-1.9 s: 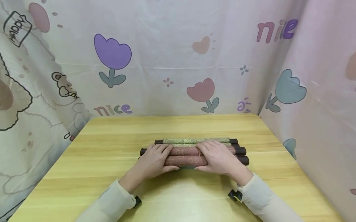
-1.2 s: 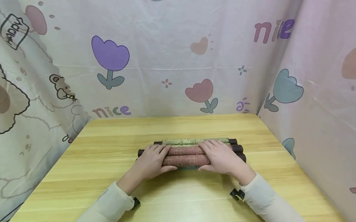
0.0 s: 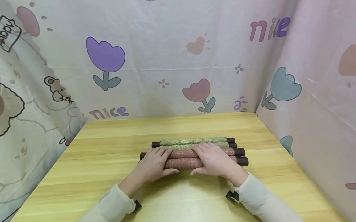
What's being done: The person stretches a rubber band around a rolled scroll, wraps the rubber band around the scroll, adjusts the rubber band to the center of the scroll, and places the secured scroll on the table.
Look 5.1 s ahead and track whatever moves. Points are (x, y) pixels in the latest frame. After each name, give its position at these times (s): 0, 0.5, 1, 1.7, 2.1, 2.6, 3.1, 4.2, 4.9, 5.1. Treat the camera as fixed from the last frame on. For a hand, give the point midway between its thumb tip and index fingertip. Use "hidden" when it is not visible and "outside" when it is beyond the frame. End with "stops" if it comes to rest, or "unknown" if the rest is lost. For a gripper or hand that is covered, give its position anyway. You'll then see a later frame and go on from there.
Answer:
red patterned scroll: (193, 158) (192, 156) (193, 157) (190, 158) (187, 159) (189, 161) (194, 163) (199, 174) (200, 178) (200, 178)
left hand: (172, 161) (171, 158) (172, 159) (168, 159) (166, 161) (166, 164) (171, 167) (178, 178) (176, 184) (177, 183)
right hand: (188, 161) (191, 157) (188, 159) (205, 157) (212, 160) (215, 162) (223, 163) (228, 175) (226, 179) (227, 179)

